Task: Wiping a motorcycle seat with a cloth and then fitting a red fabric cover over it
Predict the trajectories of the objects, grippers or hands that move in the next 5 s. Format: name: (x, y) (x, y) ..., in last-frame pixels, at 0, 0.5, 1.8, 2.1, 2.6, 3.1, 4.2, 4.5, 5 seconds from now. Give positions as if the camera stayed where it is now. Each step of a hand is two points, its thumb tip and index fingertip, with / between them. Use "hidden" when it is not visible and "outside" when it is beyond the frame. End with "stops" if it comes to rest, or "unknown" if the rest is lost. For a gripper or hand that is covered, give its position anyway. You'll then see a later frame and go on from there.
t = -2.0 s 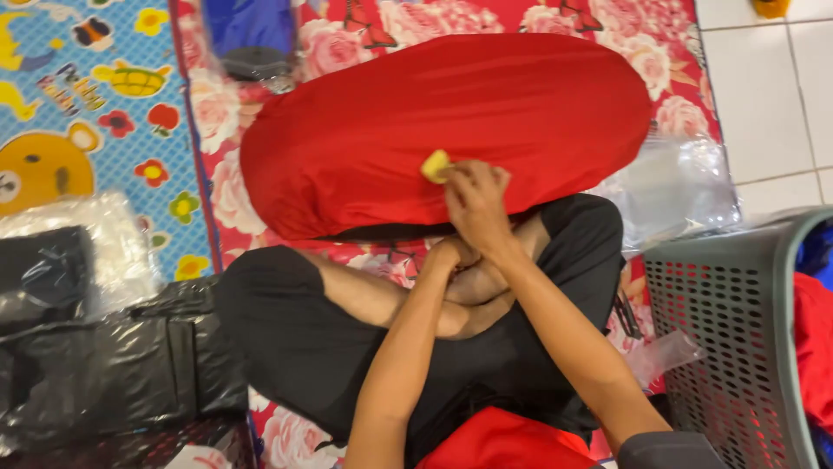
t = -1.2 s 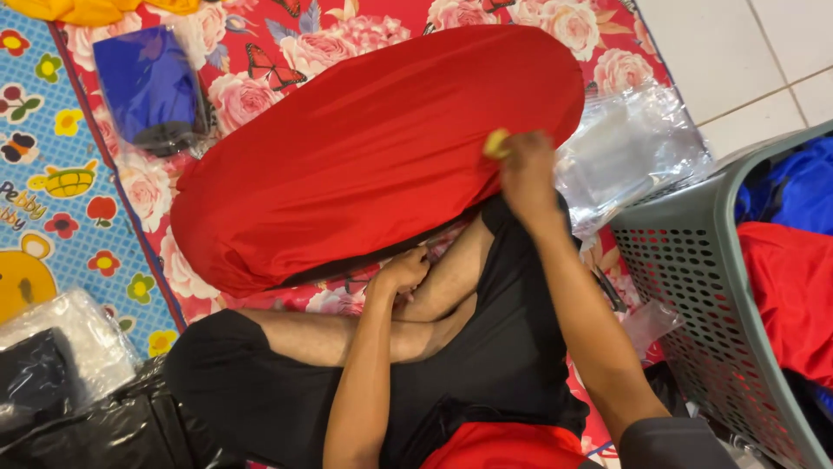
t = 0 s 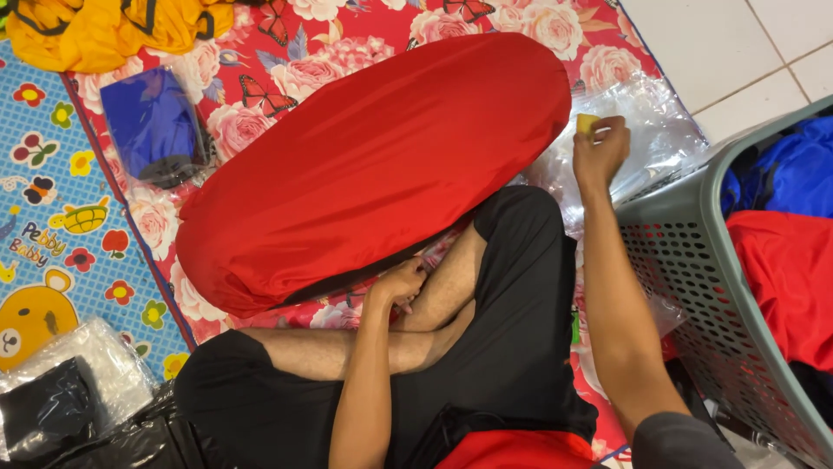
yellow sponge: (587, 125) (585, 258) stops
red fabric seat cover: (375, 169) (375, 169) (401, 152) (408, 149) (408, 150) (402, 153) (401, 156) (396, 159) (390, 155)
left hand: (426, 273)/(422, 265) (336, 265)/(336, 277) (302, 283)/(307, 278) (297, 294)/(296, 304) (290, 290)/(288, 288) (185, 196)/(214, 187) (164, 259)/(169, 252) (161, 248)/(182, 258) (216, 315)/(217, 314)
right hand: (581, 138)/(594, 129) (595, 251)/(588, 238) (516, 136)/(539, 133) (507, 137)/(531, 131) (517, 140)/(527, 130) (513, 142)/(519, 129) (524, 136)/(526, 131) (529, 135)/(534, 134) (501, 139)/(513, 138)

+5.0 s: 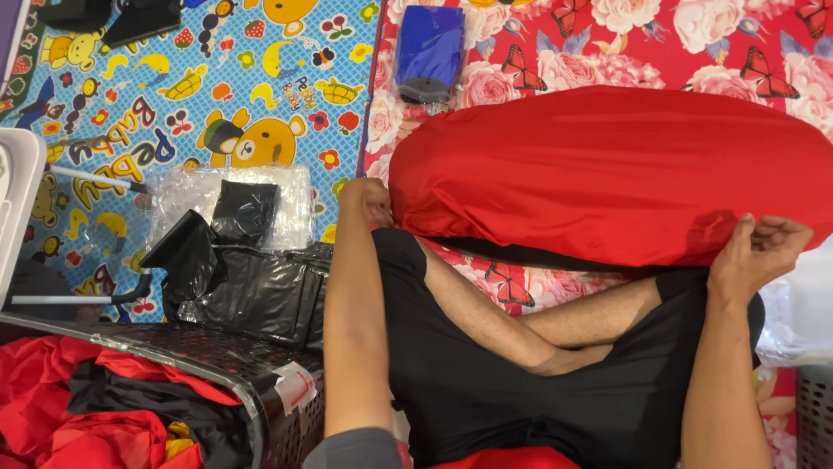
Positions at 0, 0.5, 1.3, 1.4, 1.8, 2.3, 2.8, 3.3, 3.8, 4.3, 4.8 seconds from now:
red fabric seat cover: (609, 177) (624, 178) (647, 183) (646, 182) (656, 182) (693, 186) (683, 197) (745, 192) (622, 194) (629, 212) (701, 151)
left hand: (392, 219)/(389, 219) (438, 246)/(424, 232) (393, 213)/(387, 202) (390, 207)/(387, 200) (375, 171)/(382, 170) (510, 184)/(509, 183) (560, 221)/(553, 178) (572, 217)/(574, 205) (466, 160)/(455, 147) (405, 157)/(424, 147) (351, 144)/(367, 156)
right hand: (754, 220)/(770, 226) (759, 221)/(773, 229) (771, 231)/(789, 238) (772, 233)/(791, 239) (772, 231)/(791, 239) (741, 228)/(769, 233) (799, 225)/(812, 256) outside outside outside outside

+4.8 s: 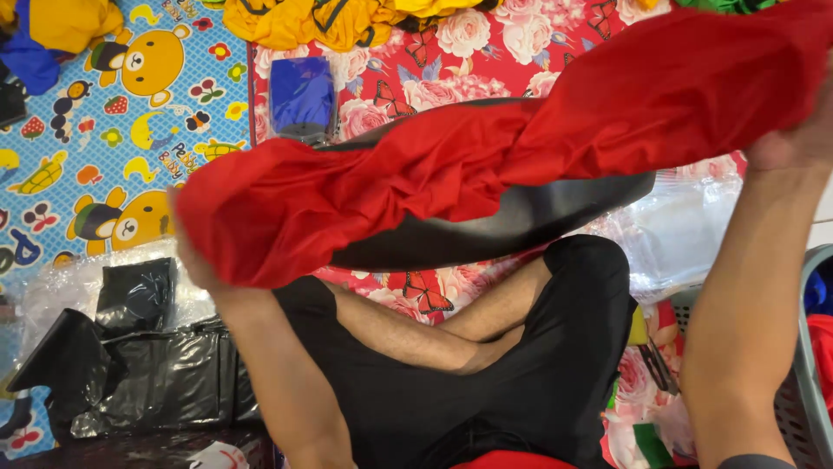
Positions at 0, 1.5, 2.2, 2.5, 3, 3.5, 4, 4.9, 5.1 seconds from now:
red fabric seat cover: (501, 146) (498, 170) (487, 172) (496, 185) (490, 183) (486, 175) (500, 105) (470, 156) (474, 159)
left hand: (204, 201)/(224, 209) (235, 232)/(288, 209) (227, 205)/(250, 158) (206, 207)/(234, 197) (214, 192)/(229, 170) (196, 172)/(209, 167) (189, 151)/(179, 143) (291, 245)/(290, 238) (304, 252)/(299, 243)
right hand: (762, 61)/(714, 65) (752, 100)/(722, 90) (750, 105)/(724, 93) (781, 120)/(746, 102) (742, 81)/(739, 68) (757, 84)/(729, 79) (797, 53)/(790, 36) (647, 188)/(642, 179) (640, 196)/(639, 186)

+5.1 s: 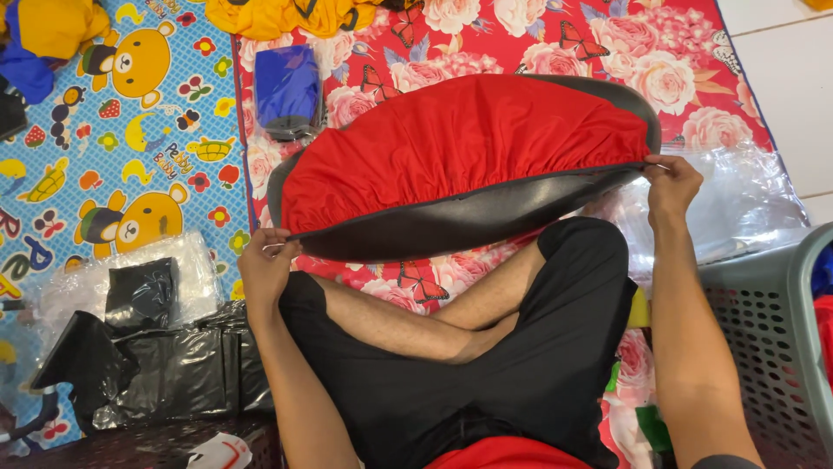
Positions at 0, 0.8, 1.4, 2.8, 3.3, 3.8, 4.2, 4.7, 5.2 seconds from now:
right hand: (648, 169)/(647, 159) (587, 176)/(587, 166) (584, 172)/(583, 167) (581, 184)/(585, 173) (575, 178)/(579, 173) (584, 187)/(582, 178) (597, 179)/(601, 176) (603, 156)/(602, 153) (626, 149)/(624, 155)

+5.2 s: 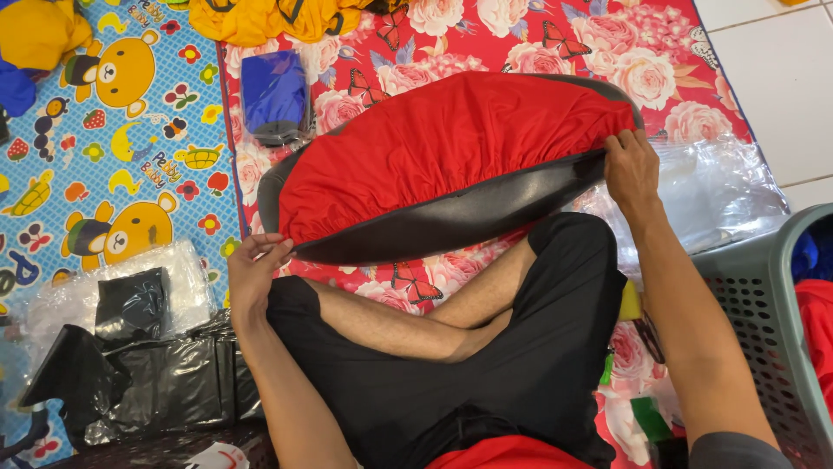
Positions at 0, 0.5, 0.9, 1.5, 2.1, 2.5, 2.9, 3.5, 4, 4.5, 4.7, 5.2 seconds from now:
red fabric seat cover: (453, 141) (460, 137) (464, 138) (466, 134) (515, 123) (524, 116) (520, 120) (519, 122) (517, 124) (517, 128) (519, 126) (520, 121)
left hand: (292, 240)/(280, 237) (303, 243)/(285, 236) (301, 252)/(290, 238) (276, 251)/(266, 243) (438, 137)/(439, 121) (482, 144)/(476, 135) (414, 201)/(413, 190) (426, 205)/(430, 201) (414, 179)/(411, 177) (392, 95)/(381, 114) (394, 101)/(376, 117) (462, 198)/(456, 152)
right hand: (612, 145)/(611, 151) (577, 158)/(578, 145) (389, 209)/(387, 203) (376, 238)/(362, 208) (415, 196)/(441, 159) (490, 158)/(486, 169) (498, 167)/(507, 153) (512, 163)/(518, 159) (518, 166)/(524, 160) (528, 164)/(529, 157) (532, 160)/(532, 153) (530, 160)/(535, 151)

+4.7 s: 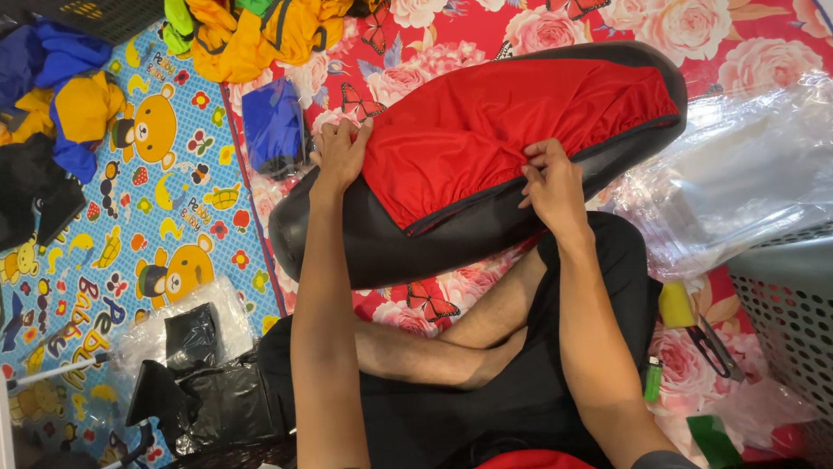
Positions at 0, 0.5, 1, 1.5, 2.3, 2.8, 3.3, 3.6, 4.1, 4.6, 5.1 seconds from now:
red fabric seat cover: (510, 124) (505, 123) (500, 124) (501, 125) (502, 126) (499, 123) (500, 128) (510, 123) (440, 145) (435, 150) (426, 158)
left hand: (371, 120)/(360, 138) (452, 219)/(437, 171) (425, 241)/(407, 224) (412, 232)/(409, 226) (495, 196)/(498, 176) (528, 192)/(529, 157) (537, 203)/(532, 165) (538, 204)/(532, 166) (541, 204)/(530, 180) (520, 234)/(507, 221) (413, 240)/(400, 225)
right hand: (527, 164)/(527, 155) (526, 164)/(530, 153) (524, 164)/(527, 152) (526, 162)/(529, 153) (524, 166)/(533, 157) (602, 135)/(613, 128) (659, 113)/(666, 123) (686, 100)/(683, 101) (407, 220)/(388, 210) (418, 218)/(403, 212) (433, 224)/(424, 217)

